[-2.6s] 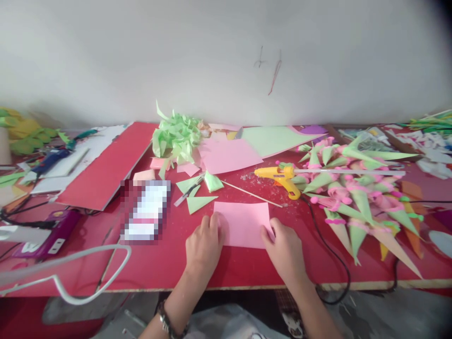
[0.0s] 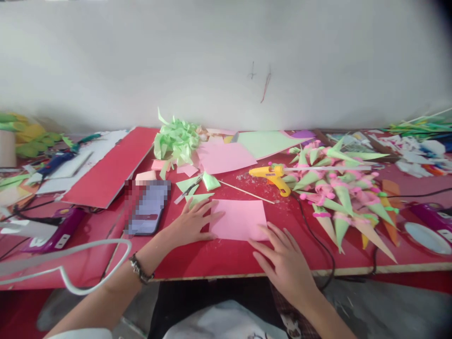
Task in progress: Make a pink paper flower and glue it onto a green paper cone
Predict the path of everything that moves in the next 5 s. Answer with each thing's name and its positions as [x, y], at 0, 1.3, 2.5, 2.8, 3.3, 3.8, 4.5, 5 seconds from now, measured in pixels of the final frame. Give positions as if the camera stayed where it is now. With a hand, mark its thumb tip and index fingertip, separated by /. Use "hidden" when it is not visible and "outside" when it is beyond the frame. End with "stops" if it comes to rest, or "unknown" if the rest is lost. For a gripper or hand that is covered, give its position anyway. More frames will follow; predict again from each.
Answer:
pink paper sheet: [238, 219] [237, 217] [228, 226] [227, 242] [227, 242] [217, 248] [229, 227] [212, 239]
left hand: [216, 236]/[225, 213] [228, 226]/[223, 229] [219, 224]/[216, 230] [191, 212]/[190, 222] [212, 227]/[209, 232] [184, 224]/[185, 230] [182, 232]/[189, 225] [220, 248]/[225, 235]
right hand: [258, 252]/[249, 241] [249, 221]/[243, 223] [228, 227]/[235, 236] [243, 223]/[241, 229] [241, 222]/[239, 229] [266, 213]/[264, 222] [254, 211]/[248, 214] [219, 255]/[225, 241]

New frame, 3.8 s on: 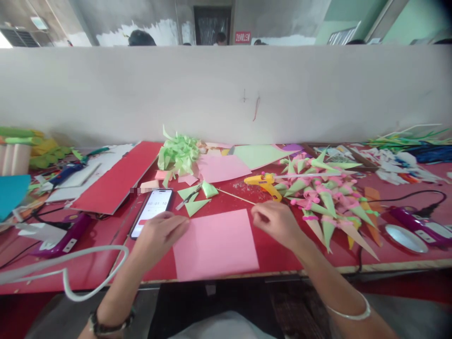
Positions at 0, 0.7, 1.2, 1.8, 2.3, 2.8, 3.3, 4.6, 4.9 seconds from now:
pink paper sheet: [215, 244] [225, 224] [211, 235] [215, 248] [217, 247] [217, 248] [220, 243] [230, 235] [228, 236]
left hand: [187, 222]/[187, 228] [185, 230]/[190, 225] [218, 242]/[223, 233] [222, 273]/[228, 238] [225, 258]/[226, 242] [227, 252]/[222, 245] [227, 253]/[221, 247] [210, 200]/[211, 206] [208, 198]/[199, 216]
right hand: [259, 214]/[256, 221] [247, 210]/[242, 213] [217, 248]/[222, 236] [212, 270]/[214, 237] [216, 267]/[218, 239] [220, 260]/[218, 240] [221, 265]/[219, 242] [244, 215]/[242, 224] [241, 215]/[240, 226]

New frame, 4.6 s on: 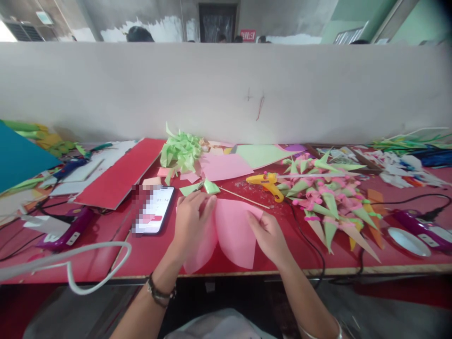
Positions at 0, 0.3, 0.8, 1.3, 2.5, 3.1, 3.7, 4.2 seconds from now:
pink paper sheet: [232, 234] [230, 234] [234, 229] [241, 227] [249, 237] [251, 233] [246, 231] [245, 229]
pink paper half sheet: [203, 243] [202, 241] [200, 237] [201, 222] [204, 220] [203, 214] stops
left hand: [213, 198]/[214, 204] [211, 196]/[202, 213] [205, 201]/[205, 201] [192, 214]/[192, 228] [189, 204]/[188, 198] [234, 243]/[236, 222] [239, 251]/[239, 225] [235, 250]/[234, 219]
right hand: [246, 214]/[243, 223] [243, 214]/[242, 225] [250, 211]/[257, 227] [255, 211]/[258, 226] [262, 215]/[261, 214] [274, 241]/[256, 228] [249, 230]/[253, 236] [241, 226]/[247, 229]

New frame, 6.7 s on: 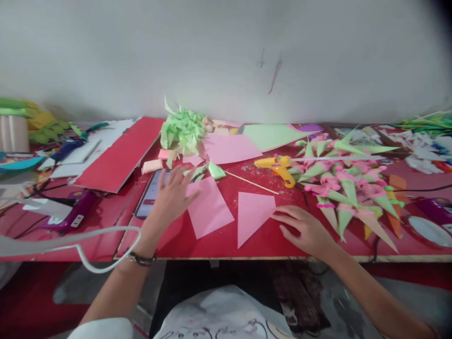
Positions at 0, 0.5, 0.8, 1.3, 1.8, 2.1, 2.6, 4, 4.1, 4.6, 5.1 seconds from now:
pink paper sheet: [251, 214] [251, 214] [252, 214] [254, 211] [253, 211] [253, 212] [251, 215] [242, 230] [243, 230] [241, 220] [240, 219]
left hand: [201, 191]/[198, 170] [201, 195]/[198, 203] [229, 220]/[232, 223] [248, 237]/[258, 220] [239, 238]/[246, 216] [230, 242]/[241, 211] [244, 246]/[251, 215] [226, 236]/[234, 235] [229, 243]/[235, 235] [230, 232]/[224, 233] [222, 226]/[228, 212]
right hand: [282, 225]/[271, 217] [282, 225]/[270, 217] [281, 226]/[270, 217] [271, 238]/[252, 232] [282, 227]/[268, 221] [292, 220]/[280, 211] [265, 221]/[257, 200] [257, 242]/[247, 238] [257, 244]/[245, 234] [246, 229]/[248, 230] [245, 225]/[254, 231]

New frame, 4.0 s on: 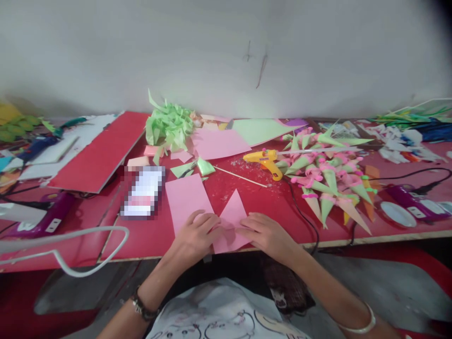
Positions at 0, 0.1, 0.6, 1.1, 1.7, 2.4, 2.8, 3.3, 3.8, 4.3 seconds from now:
pink paper sheet: [232, 224] [233, 224] [231, 214] [230, 214] [229, 215] [230, 216] [230, 215] [240, 221] [242, 218] [240, 217]
left hand: [216, 231]/[224, 229] [219, 238]/[225, 229] [220, 226]/[214, 228] [211, 221]/[217, 207] [194, 238]/[216, 231] [193, 242]/[212, 233] [201, 241]/[214, 236] [226, 214]/[233, 209] [233, 215]/[236, 199] [234, 215]/[235, 199]
right hand: [247, 235]/[237, 232] [246, 237]/[234, 228] [235, 223]/[238, 223] [235, 219]/[244, 224] [238, 219]/[234, 207] [266, 230]/[247, 224] [246, 223]/[234, 202] [247, 206]/[241, 215] [247, 200]/[242, 200] [250, 207]/[243, 207]

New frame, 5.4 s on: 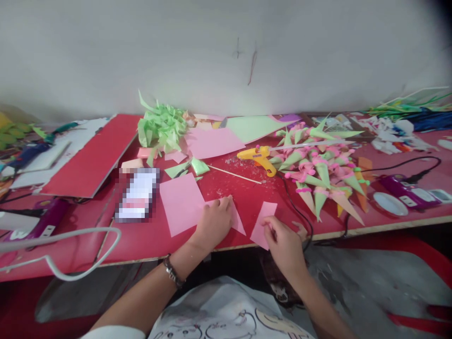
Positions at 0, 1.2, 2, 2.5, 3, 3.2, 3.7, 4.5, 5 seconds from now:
pink paper sheet: [232, 215] [220, 206] [235, 210] [222, 231] [224, 227] [223, 221] [221, 219] [221, 217] [219, 214]
pink paper half sheet: [182, 202] [182, 202] [182, 202] [182, 202] [182, 202] [182, 202] [181, 196] [189, 191] [193, 189]
small pink paper strip: [264, 224] hidden [168, 126] stops
right hand: [268, 226]/[261, 226] [232, 214]/[229, 188] [243, 212]/[243, 217] [238, 222]/[233, 226] [238, 237]/[231, 238] [238, 226]/[236, 234] [237, 216]/[241, 226] [236, 213]/[240, 221] [227, 222]/[215, 218]

